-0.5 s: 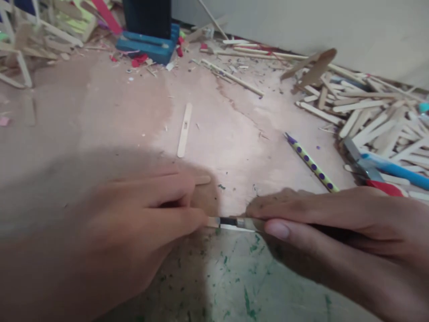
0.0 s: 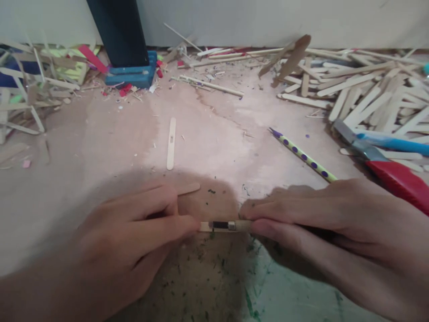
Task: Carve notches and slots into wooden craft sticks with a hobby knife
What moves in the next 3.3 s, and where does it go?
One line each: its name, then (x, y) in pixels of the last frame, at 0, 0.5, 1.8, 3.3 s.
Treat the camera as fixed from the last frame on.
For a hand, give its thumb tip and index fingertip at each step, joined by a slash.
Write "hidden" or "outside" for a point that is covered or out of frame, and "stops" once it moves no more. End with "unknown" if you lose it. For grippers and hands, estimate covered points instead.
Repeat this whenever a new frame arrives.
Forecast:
left hand: (182, 212)/(197, 242) (179, 211)/(187, 245) stops

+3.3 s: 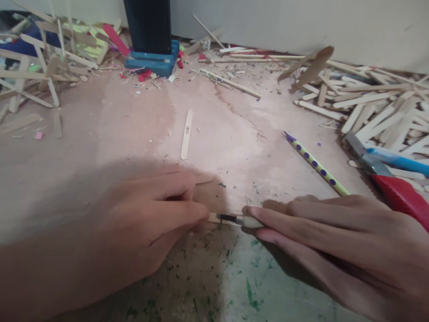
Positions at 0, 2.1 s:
right hand: (261, 242)/(242, 218) (287, 250)/(252, 223)

